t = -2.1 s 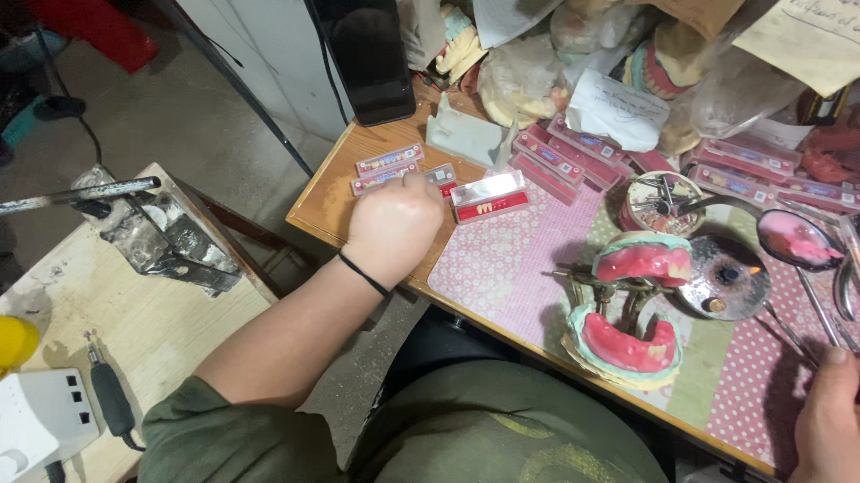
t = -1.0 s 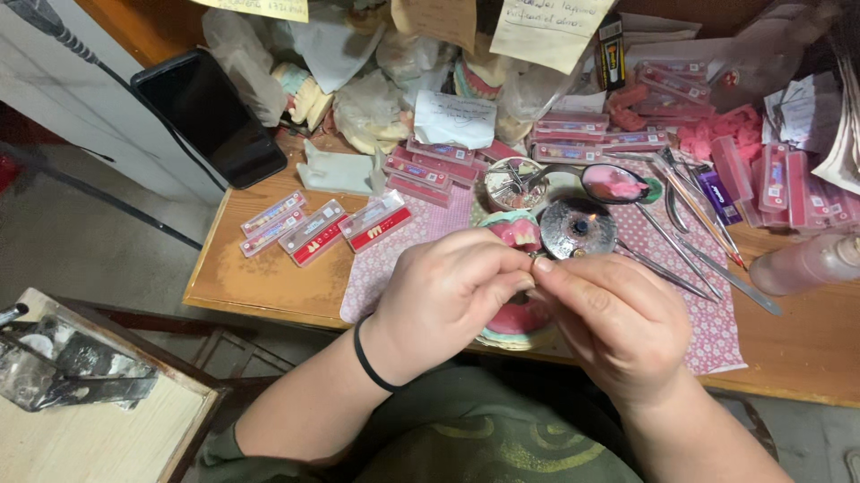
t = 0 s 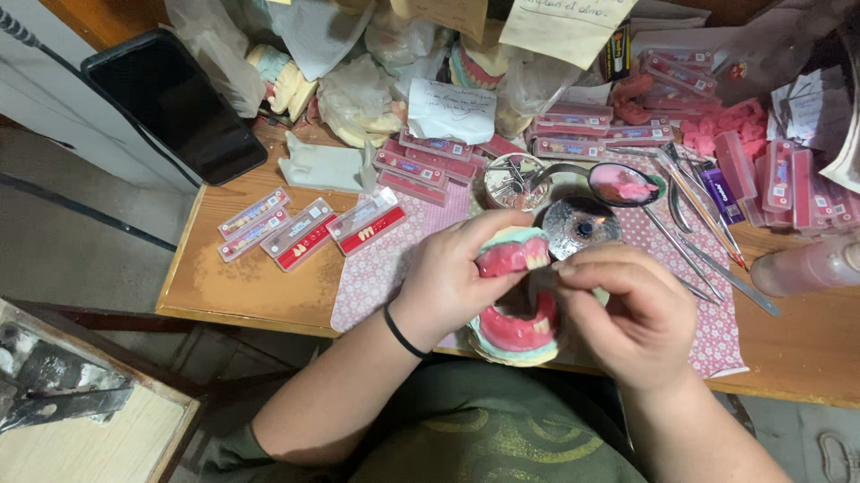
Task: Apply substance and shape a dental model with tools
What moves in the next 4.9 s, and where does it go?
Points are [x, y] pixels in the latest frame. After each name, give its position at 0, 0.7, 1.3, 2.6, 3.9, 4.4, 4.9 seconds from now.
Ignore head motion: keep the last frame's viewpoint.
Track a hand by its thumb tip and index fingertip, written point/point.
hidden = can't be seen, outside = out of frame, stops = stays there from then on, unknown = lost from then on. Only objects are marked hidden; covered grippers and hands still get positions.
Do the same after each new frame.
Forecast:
small artificial tooth: [556, 267] [527, 290] [523, 285] [517, 269] [517, 280] stops
left hand: [523, 271]/[526, 219] [512, 273]/[531, 231] [516, 277]/[531, 230] [502, 282]/[508, 285] [516, 283]/[513, 285] stops
right hand: [564, 283]/[568, 277] [532, 313]/[527, 297] [532, 305]/[525, 293] [532, 278]/[539, 238] stops

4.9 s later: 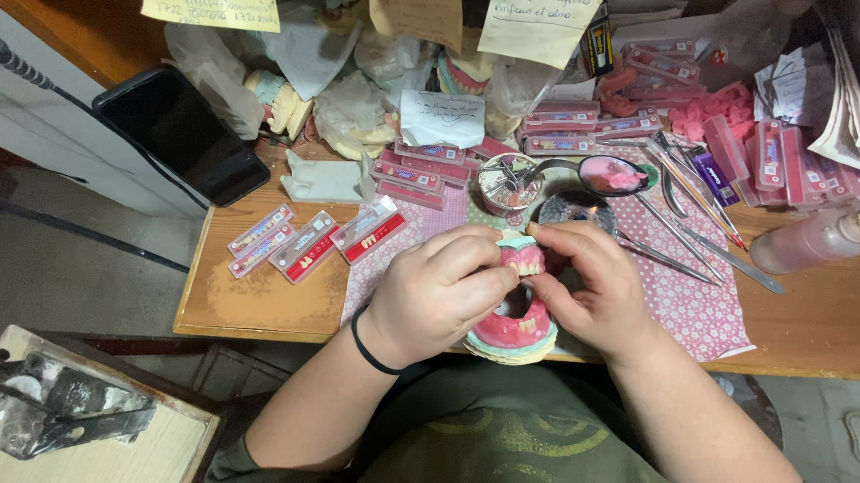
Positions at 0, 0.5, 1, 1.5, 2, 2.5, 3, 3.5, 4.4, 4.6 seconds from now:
metal wax spatula: [669, 259] [669, 259] [669, 259] [669, 259] [669, 259] [669, 259] [669, 259] [679, 258] [700, 257] [728, 250]
left hand: [513, 277]/[511, 279] [509, 278]/[507, 279] [515, 272]/[511, 281] [513, 269]/[509, 280] [510, 271]/[507, 279] [512, 271]/[507, 280] [508, 273]/[506, 279] [508, 303]/[494, 203] [514, 290]/[532, 236] [515, 286]/[528, 229]
right hand: [527, 270]/[535, 230] [527, 271]/[532, 229] [528, 271]/[534, 229] [528, 271]/[534, 231] [529, 272]/[534, 230] [528, 272]/[533, 231] [528, 273]/[533, 232] [577, 266]/[597, 227] [699, 274]/[696, 232] [696, 253]/[721, 219]

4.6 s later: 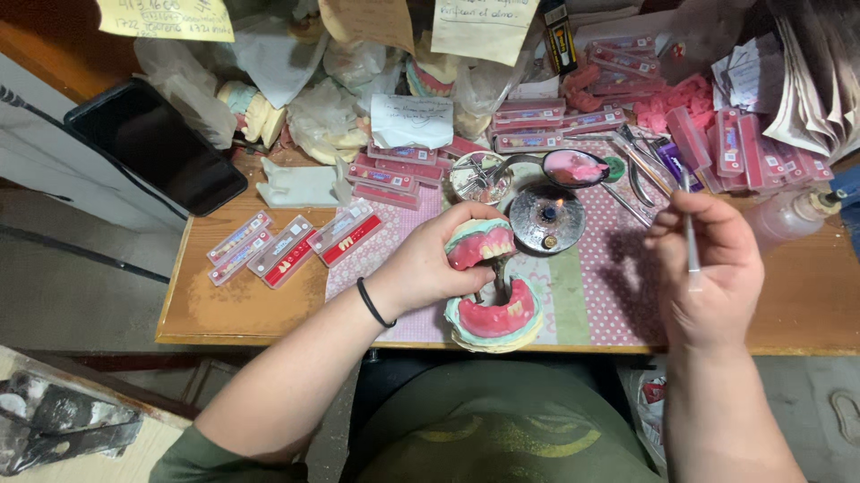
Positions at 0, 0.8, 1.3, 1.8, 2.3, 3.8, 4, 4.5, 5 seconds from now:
dental model with pink wax gums on articulator: [490, 282] [510, 280] stops
metal wax spatula: [689, 231] [652, 209] [654, 208] [673, 230] [641, 225] [602, 271] [592, 270] [587, 282] [593, 280]
right hand: [660, 236]/[681, 202] [649, 209]/[643, 197] [656, 211]/[645, 198] [662, 231]/[655, 220] [644, 230]/[638, 224] [610, 282]/[607, 272] [603, 282]/[595, 268] [583, 291]/[575, 280] [594, 290]/[586, 277]

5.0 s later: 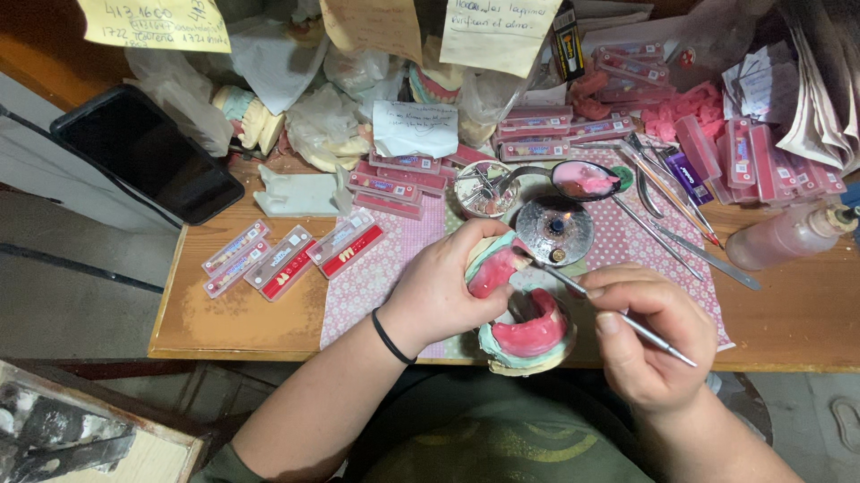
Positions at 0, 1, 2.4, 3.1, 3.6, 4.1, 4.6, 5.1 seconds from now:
dental model with pink wax gums on articulator: [517, 303] [504, 293] [490, 289] [491, 286] [477, 270] stops
metal wax spatula: [607, 309] [678, 240] [611, 284] [592, 392] [619, 270] [581, 368] [563, 376] [552, 375]
left hand: [504, 291]/[503, 231] [489, 276]/[499, 223] [471, 336]/[441, 289] [525, 344]/[499, 305] [508, 330]/[485, 288] stops
right hand: [607, 317]/[597, 301] [674, 238]/[669, 226] [595, 285]/[590, 252] [571, 381]/[564, 372] [612, 261]/[606, 249] [563, 355]/[544, 346] [548, 365]/[523, 347] [535, 364]/[511, 349]

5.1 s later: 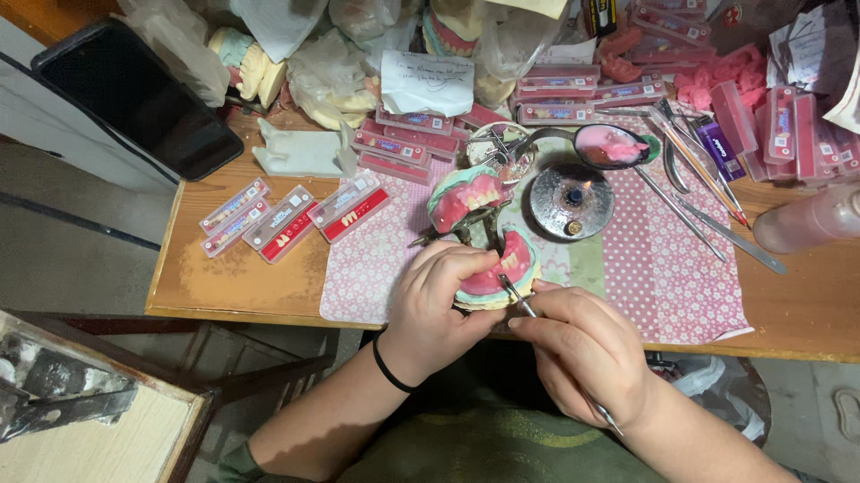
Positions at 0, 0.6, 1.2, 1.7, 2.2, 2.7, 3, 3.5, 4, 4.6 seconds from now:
metal wax spatula: [560, 353] [546, 352] [542, 355] [565, 350] [675, 279] [584, 276] stops
left hand: [513, 303]/[492, 258] [509, 297]/[491, 259] [505, 295]/[491, 260] [509, 302]/[493, 261] [516, 329]/[493, 263] [493, 267]/[496, 267] [489, 264]/[496, 268] [486, 262]/[496, 262] [482, 268]/[491, 269] [478, 272]/[489, 274]
right hand: [542, 341]/[517, 324] [523, 337]/[503, 315] [516, 333]/[501, 314] [525, 329]/[505, 303] [620, 252]/[587, 245] [533, 295]/[556, 283] [531, 295]/[561, 288] stops

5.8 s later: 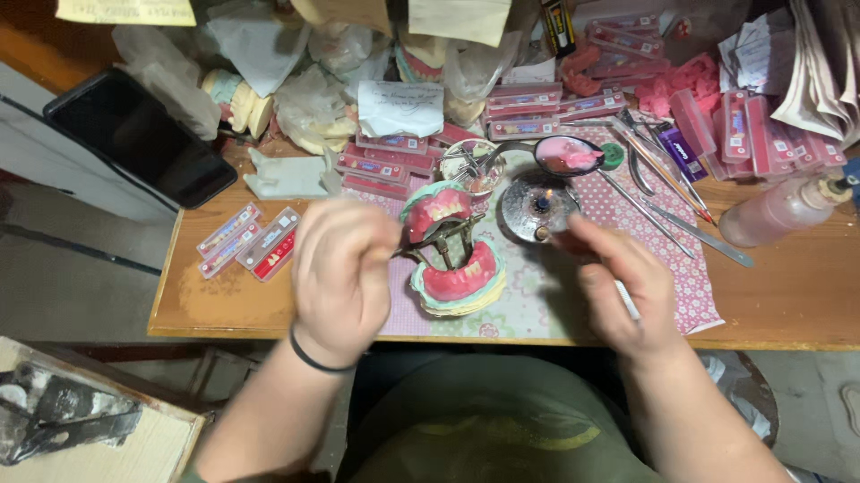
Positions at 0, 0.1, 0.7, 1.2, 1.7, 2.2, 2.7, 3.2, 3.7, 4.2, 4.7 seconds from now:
metal wax spatula: [611, 272] [629, 262] [615, 249] [610, 243] [606, 239] [601, 242] [605, 243] [606, 251] [530, 324] [521, 328] [518, 334]
left hand: [388, 251]/[398, 241] [452, 189]/[448, 186] [562, 145]/[571, 146] [562, 127]/[525, 123] [439, 249]/[411, 163] [446, 234]/[435, 181] [439, 226]/[423, 183] stops
right hand: [581, 265]/[571, 226] [622, 256]/[599, 214] [598, 238]/[587, 229] [597, 236]/[595, 228] [598, 233]/[595, 221] [593, 238]/[591, 226] [593, 237]/[592, 228] [595, 244]/[591, 232] [526, 336]/[511, 317] [520, 335]/[507, 320] [519, 337]/[510, 325]

